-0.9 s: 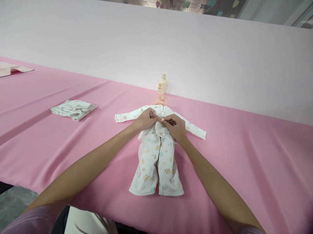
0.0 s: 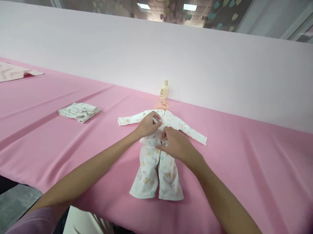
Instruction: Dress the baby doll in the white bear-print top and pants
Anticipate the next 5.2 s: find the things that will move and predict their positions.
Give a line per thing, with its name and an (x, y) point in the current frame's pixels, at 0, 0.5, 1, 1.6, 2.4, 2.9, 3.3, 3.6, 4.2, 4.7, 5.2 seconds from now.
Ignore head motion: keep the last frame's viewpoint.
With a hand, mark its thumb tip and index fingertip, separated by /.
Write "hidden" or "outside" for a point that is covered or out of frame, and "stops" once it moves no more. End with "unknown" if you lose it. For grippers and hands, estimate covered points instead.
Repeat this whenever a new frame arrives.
left hand: (160, 122)/(159, 119) (156, 140)/(161, 135) (159, 134)/(157, 136) (159, 117)/(158, 118) (164, 118)/(164, 119) (165, 116)/(161, 119) (165, 116)/(159, 118) (164, 117)/(163, 119) stops
right hand: (160, 146)/(165, 139) (163, 140)/(168, 140) (172, 134)/(180, 137) (167, 118)/(174, 123) (167, 116)/(170, 121) (169, 119)/(167, 118) (165, 117)/(167, 117) stops

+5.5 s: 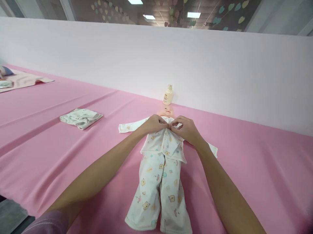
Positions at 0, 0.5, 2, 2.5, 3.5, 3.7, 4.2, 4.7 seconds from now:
left hand: (170, 125)/(166, 129) (169, 126)/(166, 128) (167, 123)/(166, 124) (168, 122)/(165, 124) (166, 118)/(163, 118) (165, 117)/(166, 116) (166, 115)/(168, 116) (170, 116)/(167, 117)
right hand: (170, 127)/(169, 126) (167, 127)/(169, 126) (166, 123)/(168, 124) (166, 123)/(168, 120) (172, 118)/(170, 116) (170, 118)/(170, 117) (168, 116)/(169, 116) (166, 119)/(168, 118)

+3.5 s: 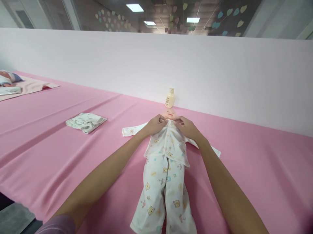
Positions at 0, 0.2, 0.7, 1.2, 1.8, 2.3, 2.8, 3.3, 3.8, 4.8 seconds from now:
left hand: (169, 121)/(166, 122) (168, 121)/(168, 119) (169, 118)/(170, 119) (172, 119)/(169, 120) (170, 118)/(169, 119) (170, 118)/(167, 116) (170, 121)/(169, 118) (170, 120)/(167, 118) (166, 127)/(167, 126) (168, 127)/(167, 128)
right hand: (175, 121)/(172, 119) (173, 121)/(173, 120) (170, 119)/(172, 119) (169, 122)/(171, 121) (172, 122)/(172, 121) (171, 121)/(173, 120) (171, 121)/(172, 119) (172, 121)/(174, 120) (171, 128)/(170, 126) (170, 128)/(170, 128)

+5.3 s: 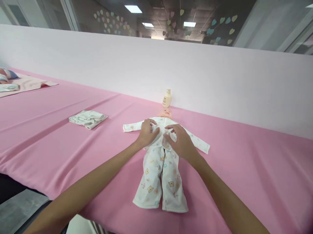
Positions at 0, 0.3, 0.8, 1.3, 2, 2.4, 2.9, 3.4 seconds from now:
left hand: (158, 129)/(156, 125) (147, 150)/(151, 140) (145, 147)/(141, 149) (142, 149)/(140, 149) (143, 143)/(143, 142) (139, 130)/(138, 123) (131, 129)/(129, 122) (131, 130)/(129, 122)
right hand: (166, 134)/(166, 130) (175, 154)/(171, 147) (183, 159)/(188, 165) (184, 159)/(188, 165) (186, 156)/(189, 163) (195, 141)/(197, 134) (197, 142)/(200, 135) (192, 142)/(193, 132)

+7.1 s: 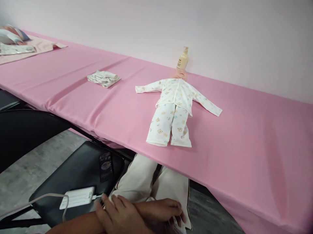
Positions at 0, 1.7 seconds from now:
left hand: (183, 204)/(180, 213) (97, 157)/(97, 160)
right hand: outside/(95, 202) (169, 173)/(174, 169)

